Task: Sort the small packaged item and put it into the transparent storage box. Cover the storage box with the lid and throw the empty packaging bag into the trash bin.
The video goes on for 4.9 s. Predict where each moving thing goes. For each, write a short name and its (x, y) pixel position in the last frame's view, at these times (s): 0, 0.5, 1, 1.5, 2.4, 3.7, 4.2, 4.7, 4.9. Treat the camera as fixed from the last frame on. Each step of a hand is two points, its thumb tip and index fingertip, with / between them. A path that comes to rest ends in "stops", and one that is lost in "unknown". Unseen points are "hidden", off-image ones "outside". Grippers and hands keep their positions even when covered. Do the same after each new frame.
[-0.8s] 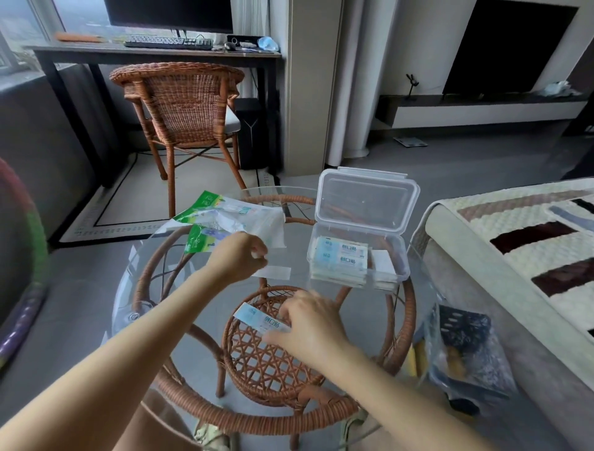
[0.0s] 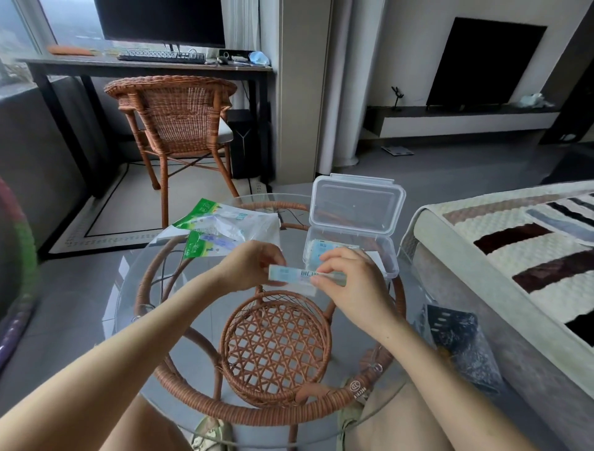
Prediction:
small blue and white bandage packet: (304, 276) (350, 260) (378, 235) (367, 254) (361, 260) hidden hidden hidden hidden
transparent storage box lid: (356, 205) (356, 205) (356, 205) (356, 205) (356, 205) (356, 205) (350, 248) stops
left hand: (281, 281)/(284, 273) (328, 251)/(340, 248) (357, 225)/(362, 221) (327, 245)/(350, 249) (329, 244)/(351, 247) (303, 204)/(317, 163) (320, 265)/(320, 261) (340, 273)/(340, 239) (339, 273)/(347, 236)
right hand: (311, 274)/(314, 274) (360, 258)/(356, 248) (377, 227)/(374, 231) (375, 243)/(378, 243) (361, 257)/(370, 256) (390, 202)/(398, 167) (380, 292)/(381, 276) (357, 277)/(356, 243) (357, 271)/(355, 236)

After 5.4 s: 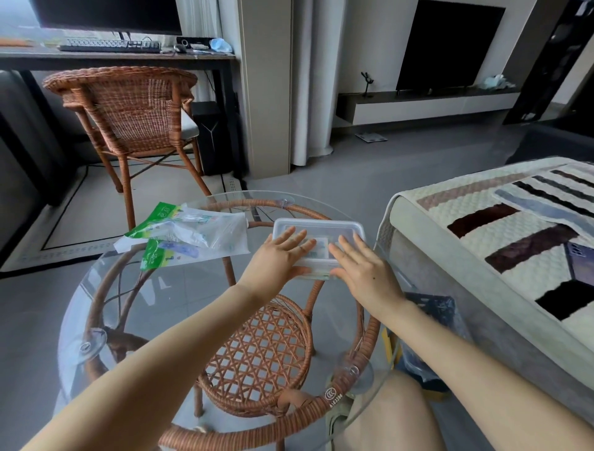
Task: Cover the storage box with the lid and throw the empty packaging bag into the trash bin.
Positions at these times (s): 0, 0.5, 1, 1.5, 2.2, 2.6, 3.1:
transparent storage box lid: (318, 241) (302, 231) stops
empty green and white packaging bags: (190, 234) (190, 234) (182, 234) (190, 296) (505, 305) (462, 315) (433, 330)
left hand: (307, 266)/(313, 232) (197, 249)/(203, 209) (197, 263)/(200, 247) (170, 289)/(192, 281) (443, 262)/(463, 242) (416, 257)/(432, 244) (402, 259)/(414, 245)
right hand: (337, 285)/(336, 254) (288, 267)/(294, 240) (217, 257)/(216, 244) (236, 292)/(235, 277) (524, 291)/(543, 302) (485, 316)/(478, 316) (430, 315)/(444, 306)

